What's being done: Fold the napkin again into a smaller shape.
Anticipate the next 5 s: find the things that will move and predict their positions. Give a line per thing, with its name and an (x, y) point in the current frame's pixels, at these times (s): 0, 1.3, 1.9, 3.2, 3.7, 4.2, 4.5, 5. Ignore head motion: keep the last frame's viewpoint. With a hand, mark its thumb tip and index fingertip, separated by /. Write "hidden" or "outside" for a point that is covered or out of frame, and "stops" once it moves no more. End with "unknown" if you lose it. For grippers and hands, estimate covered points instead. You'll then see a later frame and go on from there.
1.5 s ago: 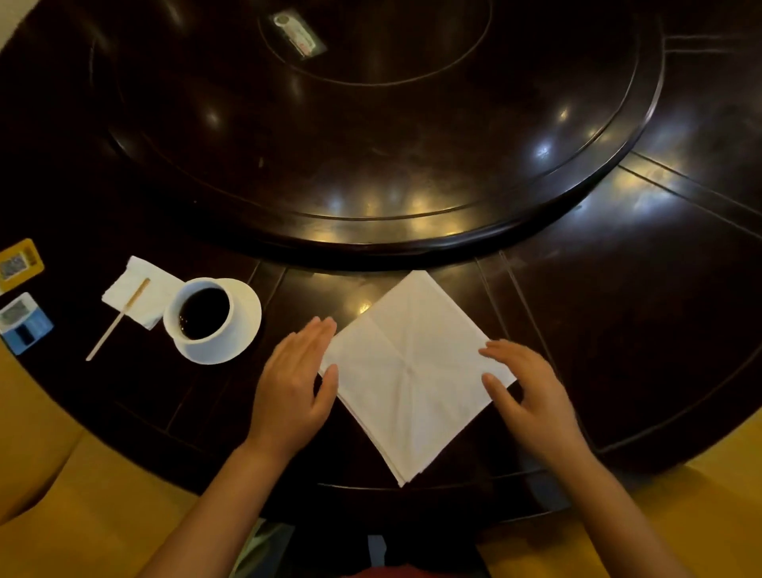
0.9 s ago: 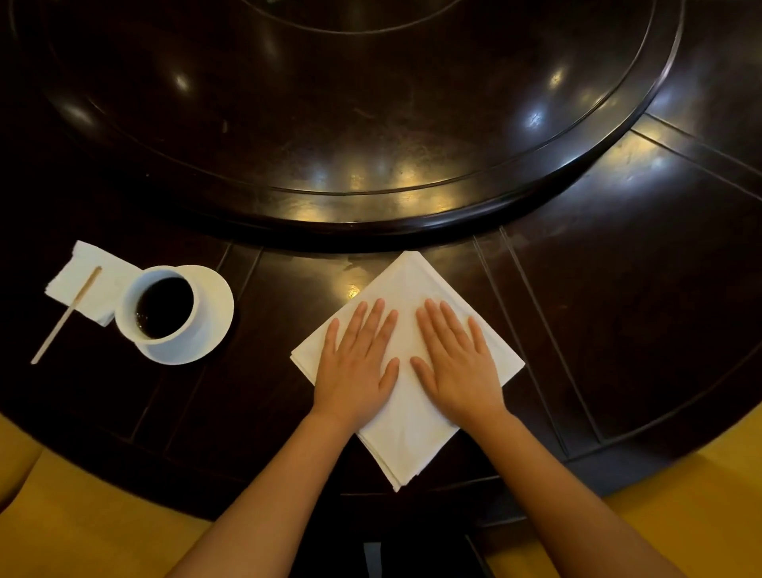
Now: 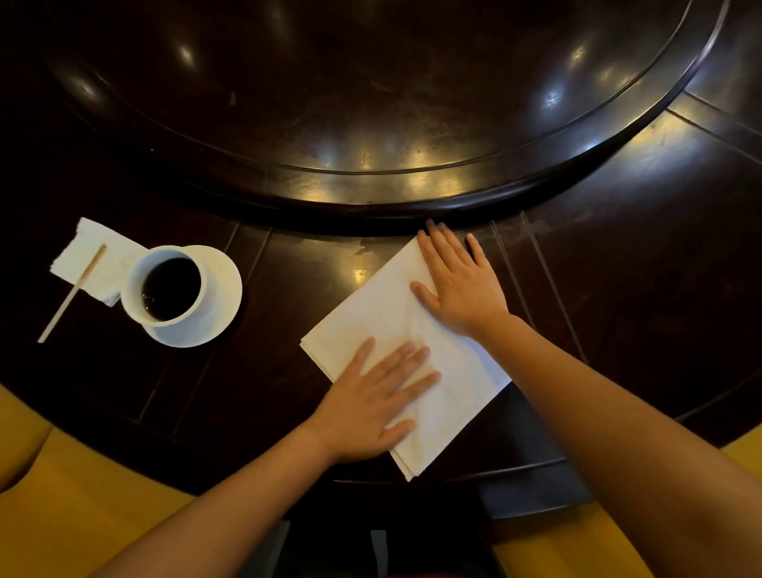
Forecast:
white cloth napkin: (413, 352) (418, 347) (417, 349) (426, 306) (423, 309) (423, 312) (425, 311) (418, 308)
left hand: (414, 420)/(433, 370) (413, 430)/(414, 414) (374, 409)/(379, 399) (431, 298)/(431, 251) (444, 296)/(444, 252) (443, 295)/(445, 250) (417, 289)/(410, 238) (385, 358)/(365, 309)
right hand: (413, 280)/(424, 229) (444, 428)/(454, 419) (470, 401)/(465, 395) (470, 288)/(475, 290) (474, 293)/(478, 267) (505, 333)/(535, 299) (442, 296)/(453, 252) (399, 298)/(390, 253)

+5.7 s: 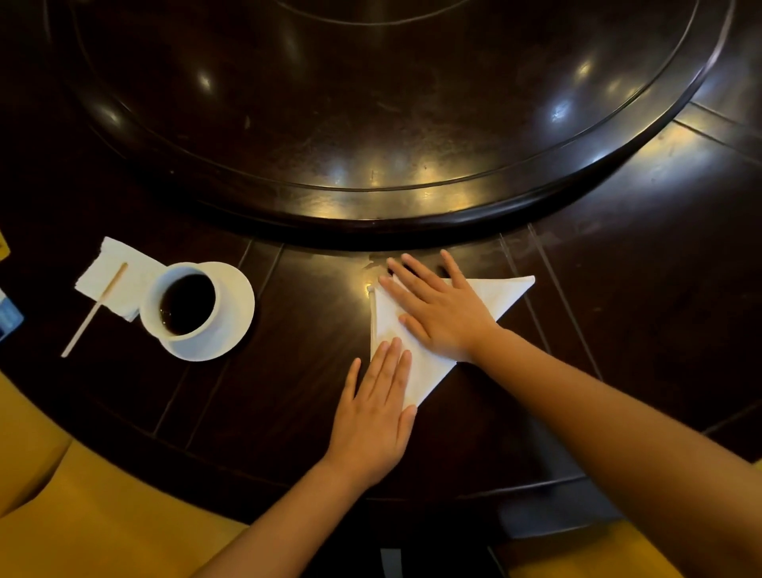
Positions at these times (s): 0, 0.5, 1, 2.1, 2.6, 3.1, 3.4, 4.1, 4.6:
white cloth napkin: (426, 330) (423, 341) (429, 339) (405, 366) (407, 368) (405, 370) (401, 374) (398, 371) (386, 362)
left hand: (411, 404)/(402, 353) (429, 336)/(416, 284) (373, 279)/(386, 275) (379, 298)/(381, 308) (375, 298)/(363, 297) (404, 324)/(393, 283) (400, 361)/(387, 317) (385, 442)/(380, 385) (420, 464)/(400, 405)
right hand: (400, 313)/(386, 272) (512, 297)/(534, 274) (500, 275)/(503, 257) (385, 429)/(381, 427) (393, 440)/(382, 426) (406, 393)/(421, 339) (407, 392)/(421, 341) (412, 403)/(419, 353) (412, 389)/(391, 355)

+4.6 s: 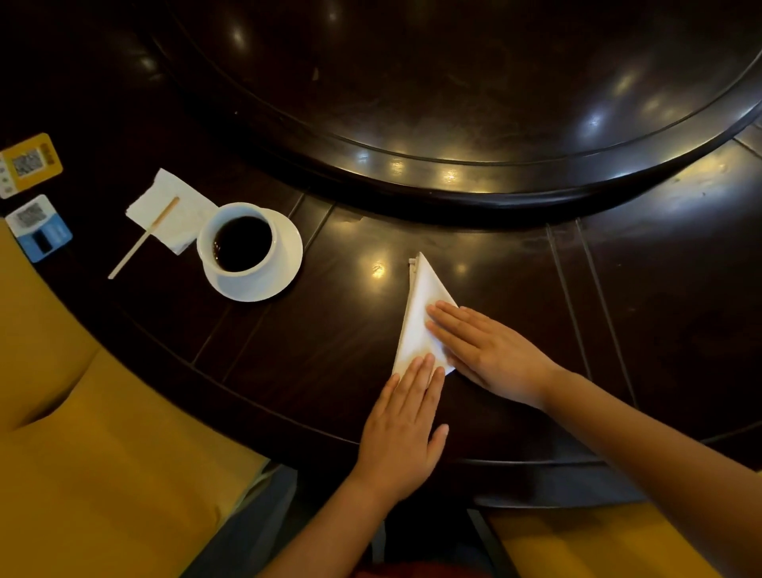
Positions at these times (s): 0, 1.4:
white cloth napkin: (426, 324) (341, 278)
left hand: (446, 423)/(433, 367) (348, 355)/(352, 309)
right hand: (449, 353)/(431, 318) (359, 304)/(348, 269)

